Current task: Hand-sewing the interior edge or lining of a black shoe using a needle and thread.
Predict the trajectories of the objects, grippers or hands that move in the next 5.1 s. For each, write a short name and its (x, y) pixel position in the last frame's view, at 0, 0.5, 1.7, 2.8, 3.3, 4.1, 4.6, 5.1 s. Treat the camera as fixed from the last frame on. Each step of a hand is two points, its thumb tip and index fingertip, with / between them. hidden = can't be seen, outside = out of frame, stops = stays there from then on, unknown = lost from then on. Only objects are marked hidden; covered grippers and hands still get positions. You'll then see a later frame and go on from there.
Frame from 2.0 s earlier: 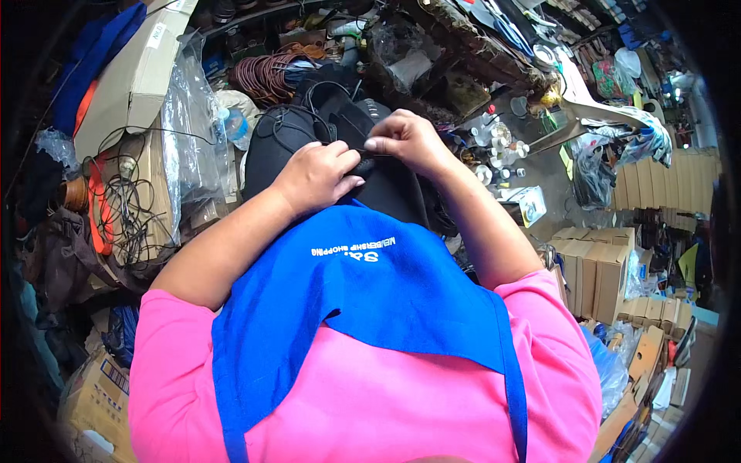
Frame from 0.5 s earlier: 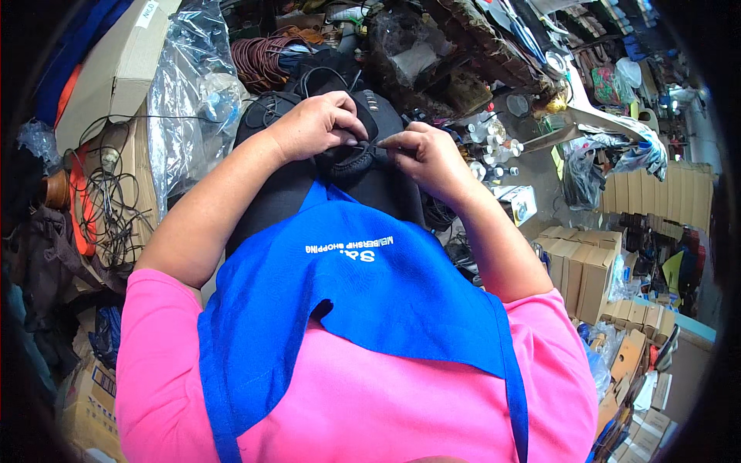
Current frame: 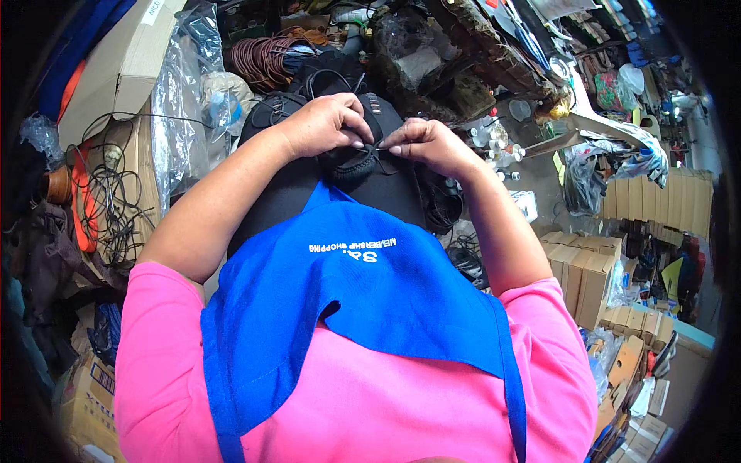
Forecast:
sewing needle: (377, 149) (375, 148) (361, 147) (371, 150) (370, 149) (369, 148) (358, 148) (345, 148)
sewing needle: hidden hidden (340, 153) (358, 149) (351, 145) (359, 149) (376, 150) (381, 145)
black thread: (381, 164) (381, 164) (342, 165) (380, 163) stops
left hand: (355, 147)/(369, 139) (354, 150)/(370, 141) (319, 153)/(338, 141) (331, 150)/(343, 143) (320, 145)/(337, 139) (340, 148)/(353, 145) (341, 151)/(345, 138) (339, 146)/(338, 140)
right hand: (393, 153)/(384, 146) (389, 157)/(383, 147) (383, 172)/(372, 158) (402, 169)/(379, 154) (402, 162)/(379, 151) (395, 160)/(373, 149) (382, 156)/(374, 142) (390, 147)/(393, 146)

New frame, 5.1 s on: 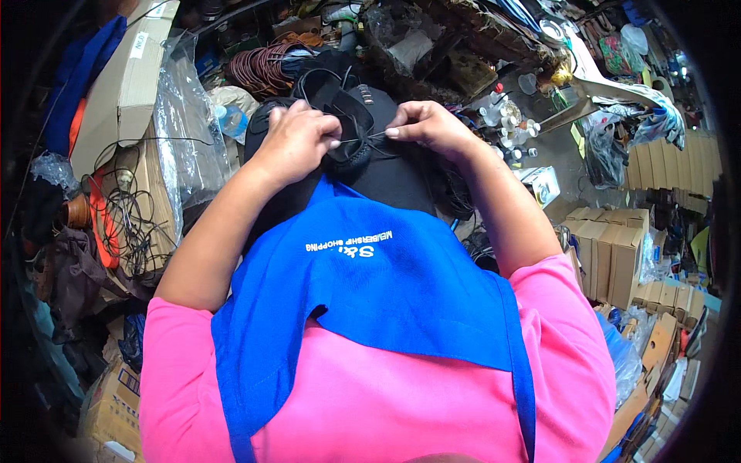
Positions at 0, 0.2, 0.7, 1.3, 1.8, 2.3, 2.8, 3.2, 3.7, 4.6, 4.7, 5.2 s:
sewing needle: (379, 134) (390, 133) (414, 133) (439, 134) (420, 131) (397, 129) (372, 127) (368, 136) hidden hidden hidden hidden
black thread: (380, 148) (376, 144) (387, 135) (293, 143) (299, 147) (286, 144) (386, 137) (380, 142) (188, 135) (386, 131) (386, 130) (389, 141)
left hand: (335, 141)/(334, 135) (339, 142)/(340, 135) (345, 142)/(348, 137) (203, 160)/(205, 154) (247, 178)/(248, 170) (42, 194)/(40, 183) (353, 135)/(355, 124) (353, 138)/(358, 131) (349, 153)/(366, 143) (281, 174)/(276, 165) (243, 149)/(233, 157) (229, 62)/(223, 102)
right hand: (387, 134)/(391, 133) (389, 150)/(391, 138) (415, 104)/(415, 98) (449, 138)/(454, 137) (409, 152)/(401, 148) (524, 197)/(524, 192) (387, 126)/(381, 120) (383, 143)/(375, 133) (389, 144)/(375, 143) (550, 112)/(524, 89) (593, 135)/(564, 93) (464, 180)/(479, 187)

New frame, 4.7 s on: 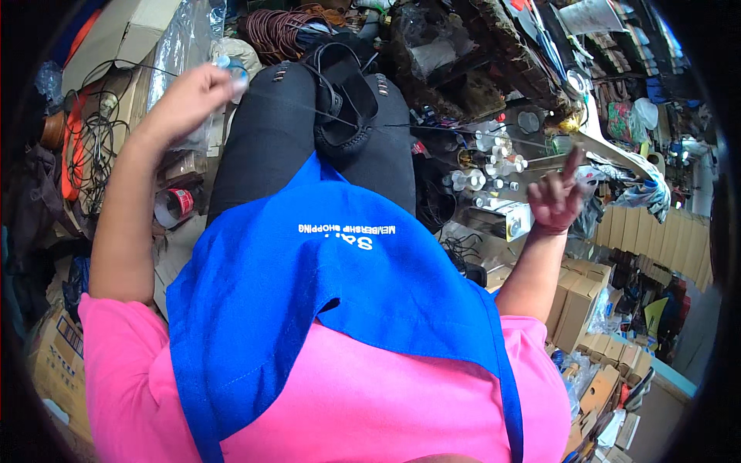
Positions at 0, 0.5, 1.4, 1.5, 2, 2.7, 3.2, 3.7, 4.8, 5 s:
black shoe: (343, 100) (343, 100) (344, 103) (345, 98) (361, 98) (352, 96) stops
sewing needle: hidden hidden hidden hidden hidden hidden (398, 131) (382, 133) (375, 126) (381, 132)
black thread: (396, 125) (390, 137) (302, 115) (301, 110) (306, 120) (276, 98) (388, 159) (386, 149) (377, 145) (379, 154)
left hand: (239, 104)/(226, 110) (261, 8)/(239, 46) (336, 68)/(300, 57) (325, 67)/(300, 56) (323, 74)/(314, 56) (356, 162)/(353, 138) (342, 115)/(368, 110) (349, 122)/(364, 115) (352, 123)/(369, 116) (359, 126)/(374, 119)
right hand: (587, 188)/(571, 142) (447, 195)/(459, 205) (369, 126)/(375, 100) (361, 131)/(368, 112) (369, 133)/(376, 143) (373, 138)/(391, 147) (412, 149)/(409, 136) (402, 148)/(395, 135) (392, 141)/(389, 136) (397, 148)/(392, 135)

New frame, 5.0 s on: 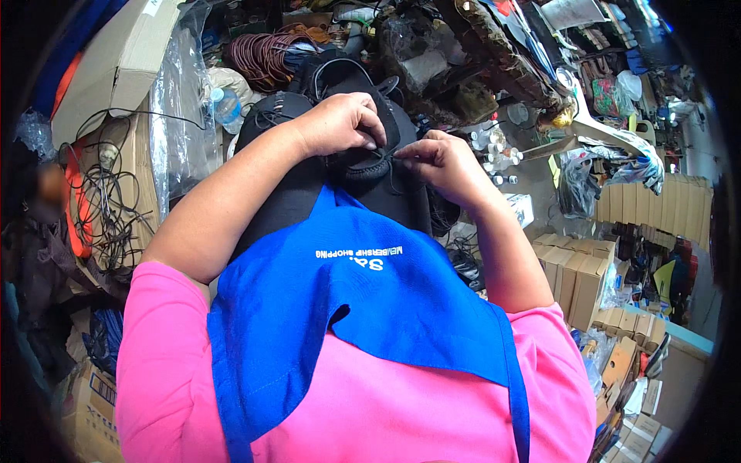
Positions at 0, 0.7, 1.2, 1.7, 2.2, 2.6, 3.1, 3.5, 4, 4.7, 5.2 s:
sewing needle: hidden hidden hidden (336, 161) (363, 149) (361, 150) (361, 150) (363, 151) (362, 150) (360, 150) (375, 151)
sewing needle: (390, 154) (388, 153) (372, 153) (366, 149) (376, 152) (377, 154) (377, 154) (377, 153) hidden hidden hidden
black thread: (391, 176) (392, 182) (389, 179) (351, 154) (391, 176) (391, 177) (391, 177) (390, 177) (391, 177) (383, 168) (383, 173)
left hand: (367, 150)/(382, 141) (366, 150)/(381, 142) (322, 152)/(329, 129) (307, 160)/(326, 149) (339, 149)/(355, 144) (334, 152)/(349, 147) (336, 152)/(350, 148) (337, 153)/(351, 148) (348, 140)/(359, 142) (344, 156)/(353, 151) (352, 158)/(353, 146)
right hand: (408, 168)/(401, 156) (406, 165)/(394, 156) (393, 167)/(388, 155) (395, 182)/(379, 159) (403, 162)/(386, 152) (402, 162)/(385, 154) (401, 163)/(384, 154) (401, 163)/(384, 154) (396, 162)/(378, 151) (390, 173)/(378, 153) (382, 161)/(378, 153)

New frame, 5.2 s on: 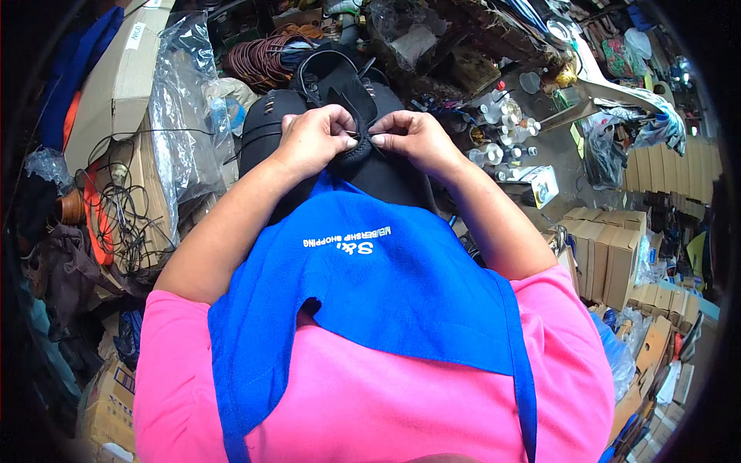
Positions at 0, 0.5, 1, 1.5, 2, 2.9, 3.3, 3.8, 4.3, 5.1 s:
sewing needle: (366, 133) (381, 132) (380, 138) hidden hidden hidden (461, 111) hidden hidden (373, 137)
black thread: (380, 155) (383, 152) (381, 150) (393, 152) (265, 127) (178, 129) (374, 136) (375, 145) (292, 139) (386, 144)
left hand: (347, 144)/(347, 132) (331, 137)/(332, 131) (351, 137)/(352, 130) (357, 138)/(348, 132) (372, 151)/(350, 141) (339, 139)/(342, 135) (207, 125)/(206, 123) (198, 155)/(199, 149) (73, 156)/(62, 140) (359, 133)/(361, 126)
right hand: (375, 142)/(372, 135) (394, 140)/(394, 135) (385, 147)/(385, 140) (422, 166)/(421, 170) (384, 163)/(389, 157) (391, 144)/(382, 139) (469, 112)/(466, 115) (440, 149)/(433, 143) (519, 185)/(518, 178) (384, 139)/(379, 130)

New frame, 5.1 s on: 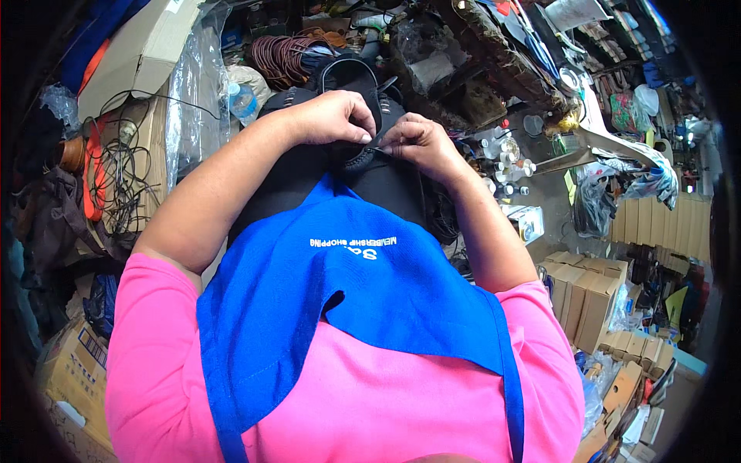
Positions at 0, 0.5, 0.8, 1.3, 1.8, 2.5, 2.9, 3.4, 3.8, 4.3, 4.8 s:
sewing needle: (377, 148) (374, 147) hidden hidden hidden hidden hidden hidden hidden hidden (417, 136)
black thread: (388, 157) (187, 104) (189, 104) (191, 107) (363, 146) (329, 129) (301, 143) (317, 134) (203, 100) (286, 118) (391, 149)
left hand: (365, 141)/(368, 136) (357, 148)/(374, 145) (355, 151)/(373, 147) (357, 144)/(369, 133) (295, 103)/(300, 98) (252, 92)/(258, 102) (328, 80)/(303, 76) (335, 90)/(319, 80) (357, 146)/(353, 124) (360, 175)/(355, 157) (344, 134)/(368, 125)
right hand: (387, 152)/(384, 143) (389, 163)/(380, 150) (390, 152)/(384, 149) (380, 158)/(377, 148) (397, 138)/(403, 132) (443, 152)/(437, 153) (375, 133)/(383, 109) (372, 147)/(386, 155) (373, 141)/(388, 145) (383, 158)/(402, 162) (424, 157)/(436, 168)

